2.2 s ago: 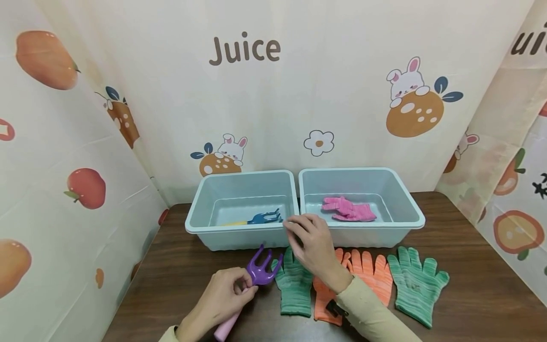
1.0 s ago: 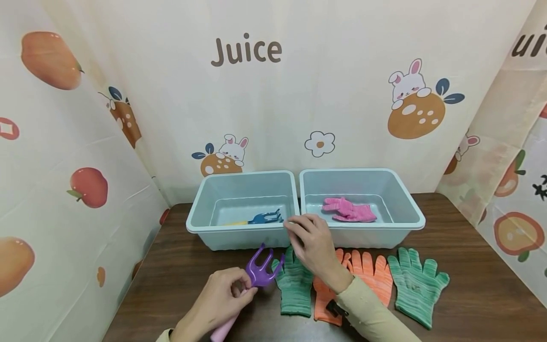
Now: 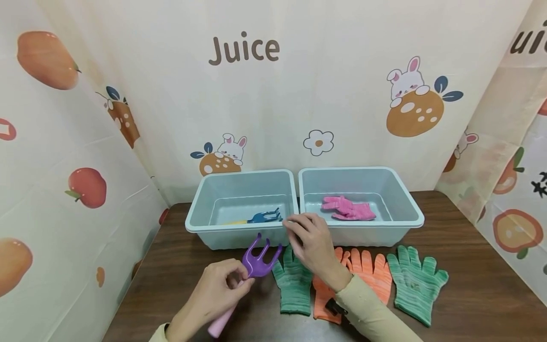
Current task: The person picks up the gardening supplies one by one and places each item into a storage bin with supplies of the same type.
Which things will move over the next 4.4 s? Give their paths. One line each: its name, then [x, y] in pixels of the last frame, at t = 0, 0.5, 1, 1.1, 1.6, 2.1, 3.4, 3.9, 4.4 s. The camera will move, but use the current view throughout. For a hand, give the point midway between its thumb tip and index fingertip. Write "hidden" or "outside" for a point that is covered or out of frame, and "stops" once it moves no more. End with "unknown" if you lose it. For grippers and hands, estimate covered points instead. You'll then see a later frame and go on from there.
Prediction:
purple hand rake with pink handle: [248, 276] [247, 271] [245, 269] [245, 269] [244, 265] [242, 260] [235, 245] [233, 243] [234, 238]
left hand: [248, 284] [247, 280] [246, 277] [246, 276] [244, 272] [244, 267] [234, 254] [232, 250] [234, 245]

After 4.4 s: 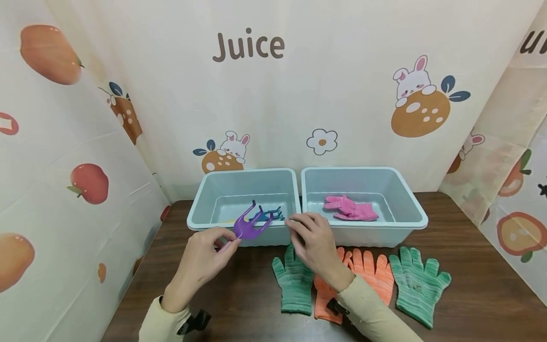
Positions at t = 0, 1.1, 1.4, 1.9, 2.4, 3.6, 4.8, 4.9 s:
purple hand rake with pink handle: [236, 237] [237, 222] [236, 218] [236, 211] [236, 203] [235, 188] [255, 218] [255, 218]
left hand: [236, 244] [236, 228] [236, 224] [236, 219] [235, 210] [234, 195] [237, 201] [237, 199]

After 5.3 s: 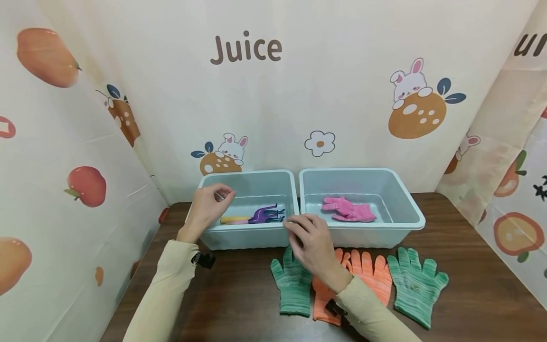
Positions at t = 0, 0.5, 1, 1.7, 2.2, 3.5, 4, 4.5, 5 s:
left hand: [233, 195] [240, 203] [240, 212] [243, 220] [244, 228] [247, 245] [253, 252] [255, 256] [257, 259]
right hand: [285, 228] [285, 228] [285, 228] [285, 229] [285, 229] [300, 228] [312, 230] [326, 228] [343, 227]

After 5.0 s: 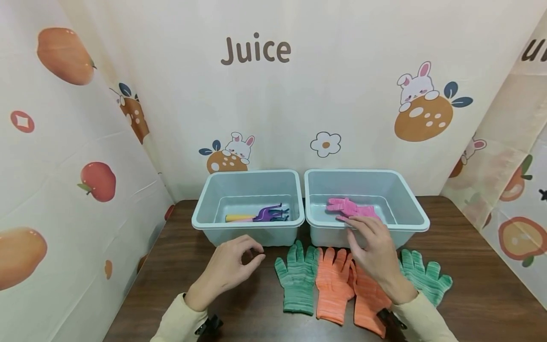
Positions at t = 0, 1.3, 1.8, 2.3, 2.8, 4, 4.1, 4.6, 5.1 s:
left hand: [263, 257] [271, 267] [277, 270] [285, 275] [293, 283] [297, 291] stops
right hand: [348, 227] [398, 229] [408, 228] stops

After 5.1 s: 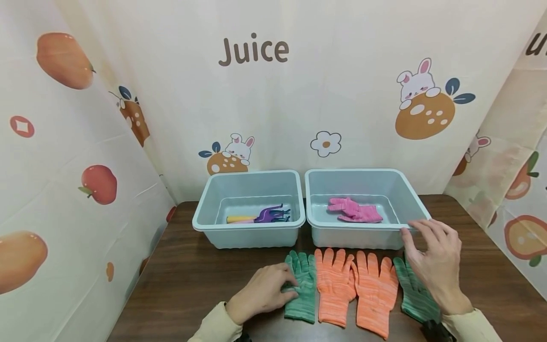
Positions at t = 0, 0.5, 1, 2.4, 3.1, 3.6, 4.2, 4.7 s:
green knit glove: [301, 286] [302, 284] [301, 280] [307, 270] [310, 262] [315, 260] [318, 258] [321, 257]
left hand: [299, 296] [299, 291] [298, 286] [303, 272] [304, 262] [307, 260] [311, 256] [313, 255]

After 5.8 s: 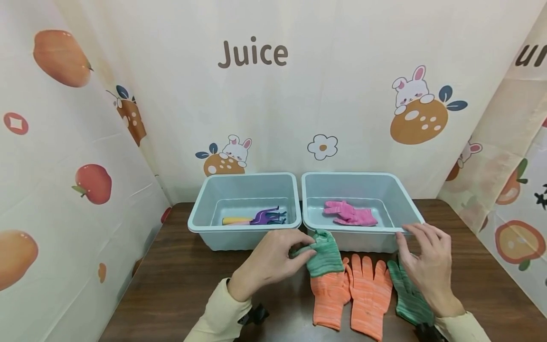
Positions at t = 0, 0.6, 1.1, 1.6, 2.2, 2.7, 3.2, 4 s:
green knit glove: [324, 254] [328, 250] [331, 248] [336, 240] [341, 230] [343, 228] [343, 221] [343, 216]
left hand: [316, 251] [319, 248] [323, 245] [329, 240] [331, 230] [333, 227] [334, 219] [334, 211]

